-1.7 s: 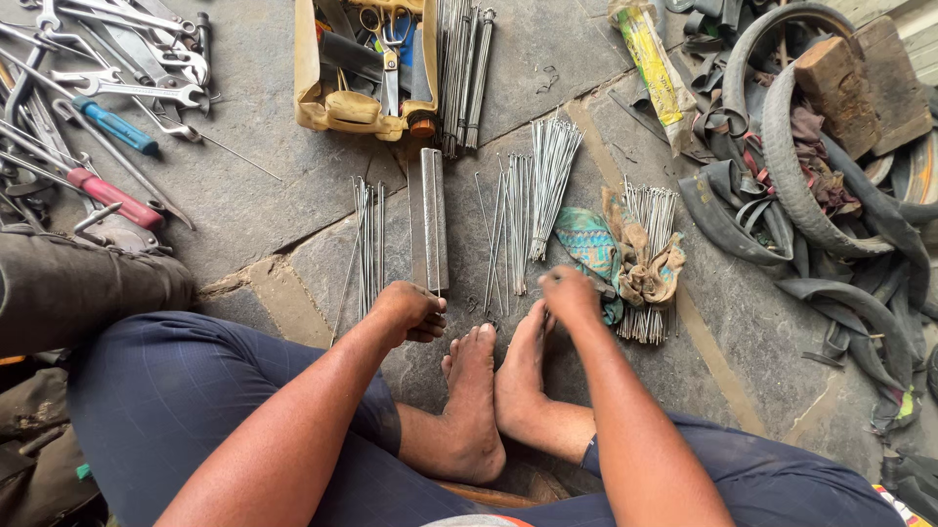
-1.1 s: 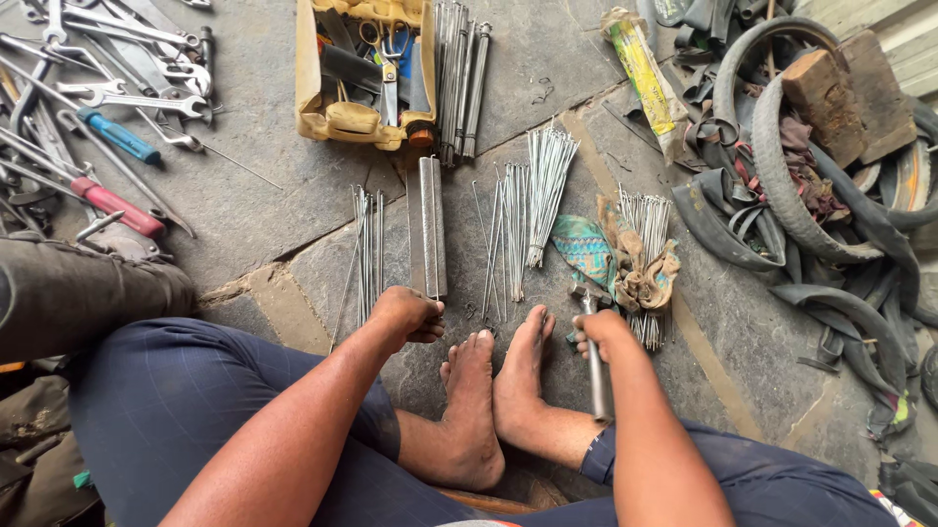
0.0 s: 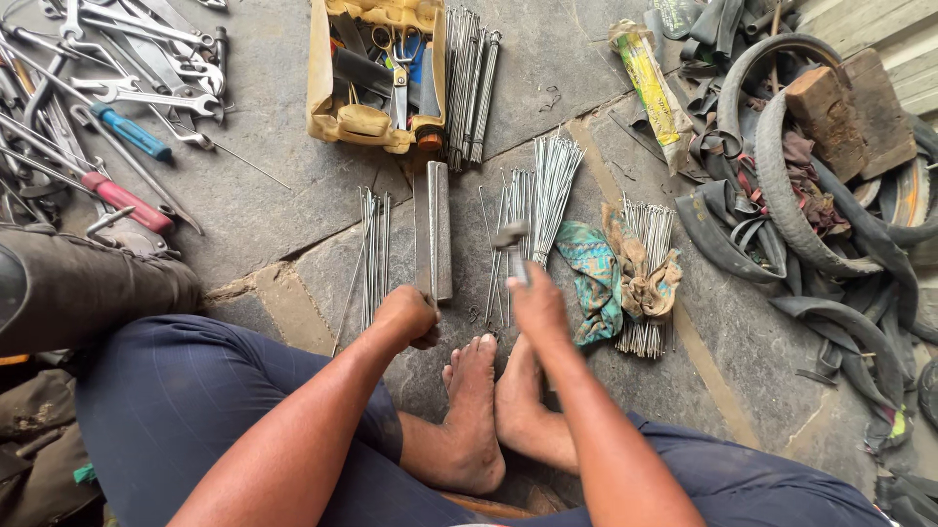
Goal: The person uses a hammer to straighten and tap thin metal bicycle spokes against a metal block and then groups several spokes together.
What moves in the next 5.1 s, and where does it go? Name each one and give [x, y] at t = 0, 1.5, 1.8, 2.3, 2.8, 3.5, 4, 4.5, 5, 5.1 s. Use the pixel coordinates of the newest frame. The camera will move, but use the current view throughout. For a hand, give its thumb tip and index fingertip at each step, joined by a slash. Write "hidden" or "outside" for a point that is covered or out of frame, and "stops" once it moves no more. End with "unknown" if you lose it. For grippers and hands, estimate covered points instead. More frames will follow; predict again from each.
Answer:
steel hammer: [517, 266] [594, 320] stops
thin metal spoke: [437, 242] [382, 260] hidden hidden hidden hidden hidden hidden hidden hidden
pair of metal spokes: hidden [494, 248] [493, 251] [458, 247] hidden hidden [442, 283] stops
left hand: [438, 309]/[437, 320] [406, 267]/[392, 272] [409, 272]/[393, 278] [453, 243]/[445, 218] [494, 277]/[495, 266] [453, 236]/[460, 229] [437, 236]/[443, 238] stops
right hand: [511, 277]/[522, 260] [497, 289]/[508, 286] [497, 291]/[507, 288] [472, 311]/[476, 298] [474, 292]/[479, 297] [461, 302]/[460, 301] [453, 319]/[435, 317] [446, 324]/[434, 316] stops

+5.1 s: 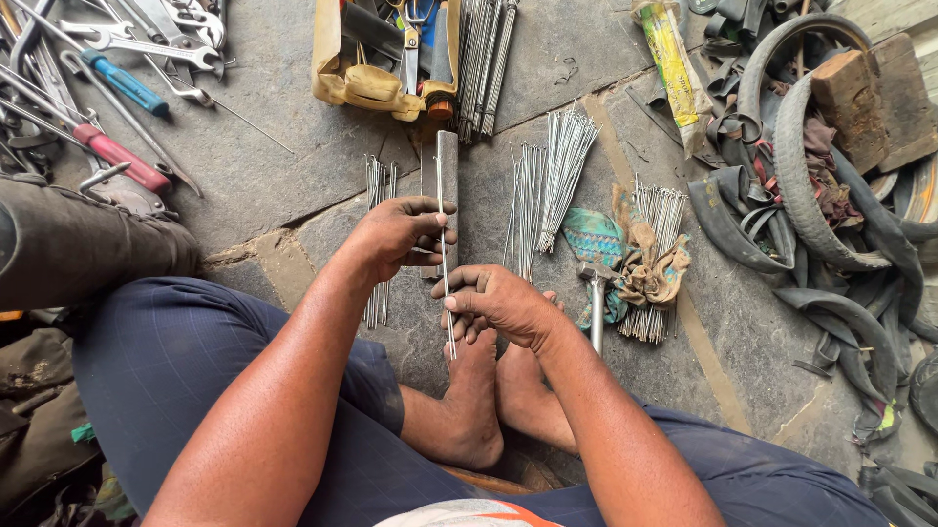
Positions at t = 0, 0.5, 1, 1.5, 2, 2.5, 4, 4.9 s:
pair of metal spokes: [444, 261] [371, 235] hidden hidden hidden hidden hidden hidden
small bunch of metal spokes: hidden hidden [514, 224] [514, 237] [513, 258] [512, 221] [447, 251] [378, 238]
thin metal spoke: hidden hidden hidden hidden hidden hidden [448, 254] [457, 238]
left hand: [442, 216]/[453, 212] [371, 217]/[368, 197] [373, 214]/[365, 190] [407, 198]/[408, 196] [428, 223]/[429, 222] [439, 226]/[441, 223] [449, 211]/[459, 199] [366, 216]/[374, 195]
right hand: [447, 301]/[437, 296] [544, 251]/[548, 245] [505, 252]/[517, 254] [509, 256]/[516, 248] [514, 279]/[516, 276] [509, 238]/[508, 235] [448, 304]/[437, 299] [456, 293]/[442, 287]

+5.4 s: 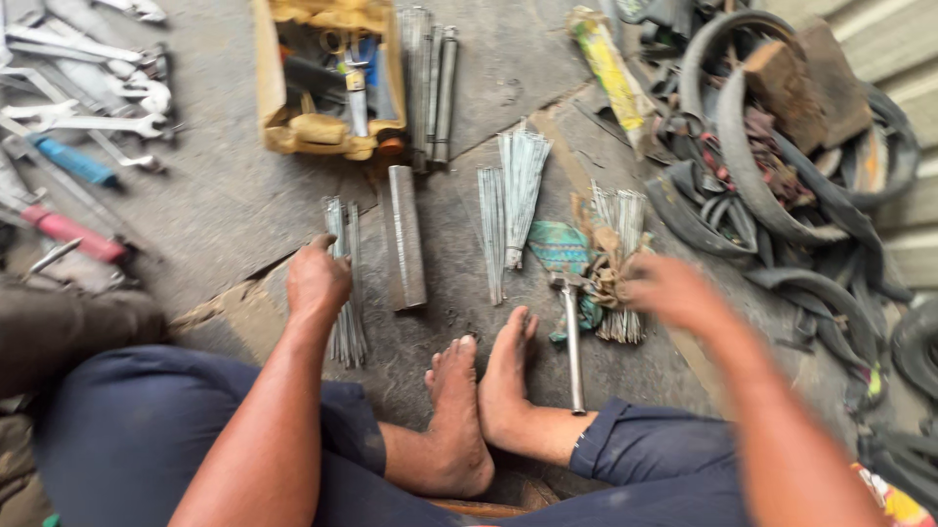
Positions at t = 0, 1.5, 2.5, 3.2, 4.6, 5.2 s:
thin metal spoke: hidden hidden [467, 256] [431, 245] [415, 257] [397, 255]
thin metal spoke: hidden hidden [471, 246] [427, 230] [350, 248] [423, 240]
thin metal spoke: hidden hidden [472, 247] [429, 231] [355, 249] [422, 241]
left hand: [346, 257]/[331, 236] [404, 275]/[400, 267] [409, 283]/[404, 281] [416, 268]/[422, 263] [414, 264]/[421, 253] [401, 265]/[398, 268]
right hand: [628, 295]/[629, 283] [549, 273]/[554, 266] [470, 298]/[470, 302] [444, 306]/[434, 302] [421, 304]/[416, 310] [447, 290]/[446, 298]

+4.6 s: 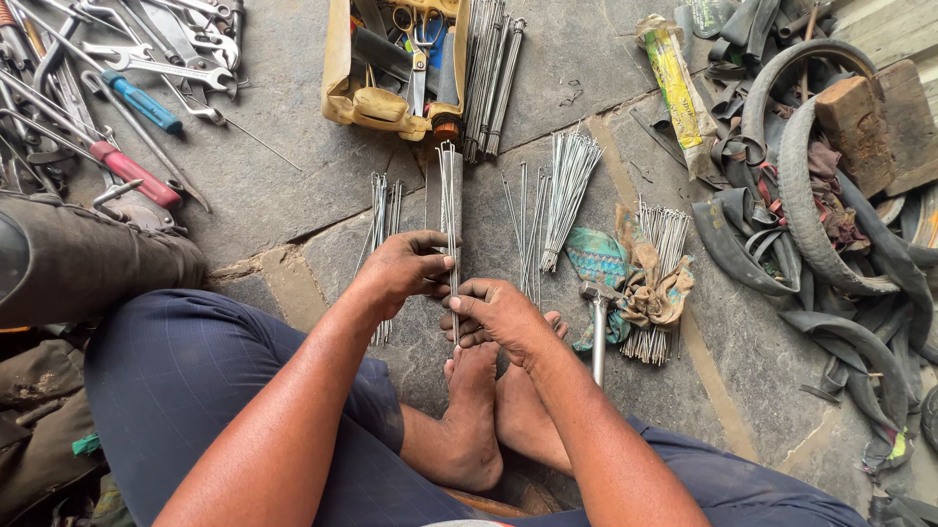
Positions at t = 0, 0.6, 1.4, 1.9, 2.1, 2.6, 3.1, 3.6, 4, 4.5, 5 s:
steel hammer: [599, 331] [599, 331] [599, 331] [599, 331] [600, 329] [602, 326] [485, 261] [483, 251] [486, 254] [496, 304] [492, 249]
thin metal spoke: [451, 249] [433, 245] [456, 267] [459, 245] [454, 247] stops
thin metal spoke: [454, 249] [493, 241] [509, 231] stops
thin metal spoke: [456, 249] [490, 241] [508, 232] stops
left hand: [450, 256]/[457, 246] [435, 255]/[433, 257] [450, 293]/[449, 294] [456, 314]/[457, 322] [450, 312]/[451, 314] stops
right hand: [452, 298]/[446, 302] [477, 286]/[474, 294] [466, 257]/[464, 261] [499, 243]/[497, 243] [575, 302]/[594, 298] [586, 305]/[589, 305] [481, 279]/[492, 244] [484, 268]/[490, 232] [486, 274]/[497, 238] [495, 319]/[497, 288] [488, 262]/[492, 231]

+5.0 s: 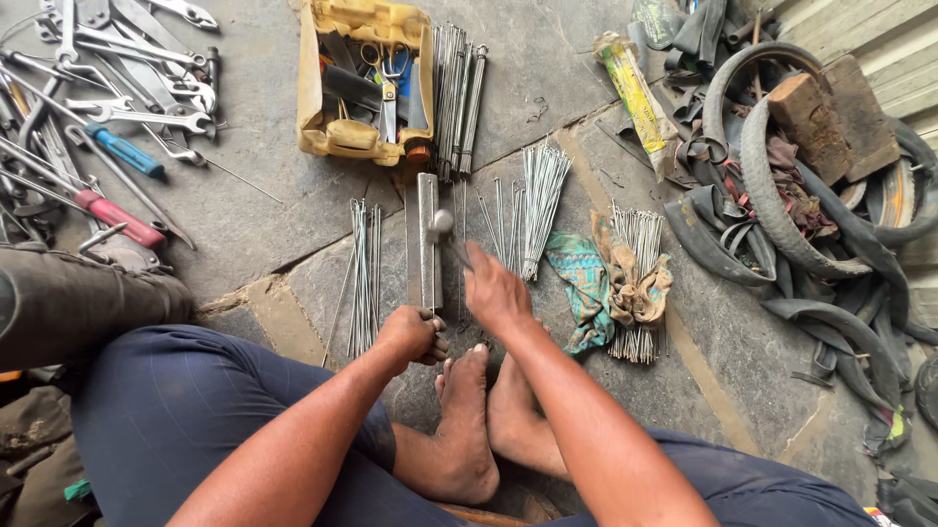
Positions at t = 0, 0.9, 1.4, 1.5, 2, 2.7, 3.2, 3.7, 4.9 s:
steel hammer: [466, 259] [523, 300] [583, 368] [581, 363] [581, 351] [581, 351] [581, 351] [581, 351] [567, 364]
thin metal spoke: [432, 261] [432, 261] [362, 275] [359, 277] hidden hidden hidden hidden hidden
thin metal spoke: [466, 235] [466, 235] [466, 235] [466, 235] [466, 235] [467, 240] [471, 254] [505, 269] [447, 255]
left hand: [438, 319]/[444, 329] [437, 321]/[442, 332] [362, 333]/[359, 333] [359, 331]/[357, 328] [389, 289]/[372, 291] [396, 297]/[378, 302] [404, 255]/[395, 263] [417, 262]/[427, 267] [436, 316]/[438, 324]
right hand: [469, 273]/[470, 244] [508, 296]/[512, 281] [580, 338]/[593, 339] [578, 325]/[595, 311] [453, 308]/[472, 299] [460, 304]/[470, 303] [479, 306]/[486, 304] [569, 280]/[563, 272] [565, 338]/[566, 346]

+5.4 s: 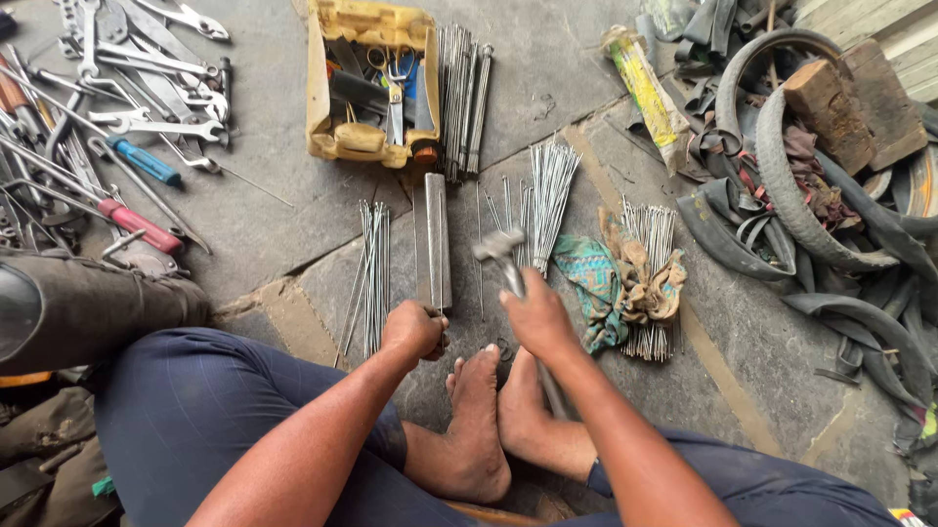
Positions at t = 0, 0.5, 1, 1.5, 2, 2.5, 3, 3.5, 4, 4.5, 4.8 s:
steel hammer: [520, 296] [469, 265] [469, 242] [467, 226] [473, 288] [472, 283] [495, 285] [605, 374] [602, 347] stops
thin metal spoke: [440, 263] [439, 263] [438, 260] [438, 260] [439, 260] [438, 260] [441, 260] [451, 278] [368, 269] hidden hidden
thin metal spoke: [479, 252] [479, 252] [479, 252] [479, 252] [479, 252] [479, 252] [479, 252] [479, 252] [479, 252] [485, 228] [489, 231]
left hand: [446, 320]/[446, 327] [446, 321]/[446, 327] [448, 320]/[447, 329] [448, 320]/[447, 329] [447, 321]/[445, 327] [448, 321]/[448, 328] [450, 320]/[450, 327] [438, 306]/[447, 304] [373, 237]/[368, 240] [382, 220]/[392, 220] [410, 244]/[407, 246]
right hand: [504, 292]/[519, 282] [471, 279]/[475, 246] [472, 257]/[476, 227] [468, 241]/[473, 208] [476, 294]/[472, 266] [473, 291]/[473, 258] [491, 294]/[497, 269] [592, 345]/[590, 348] [507, 302]/[515, 298] [484, 307]/[496, 304] [483, 309]/[483, 313]

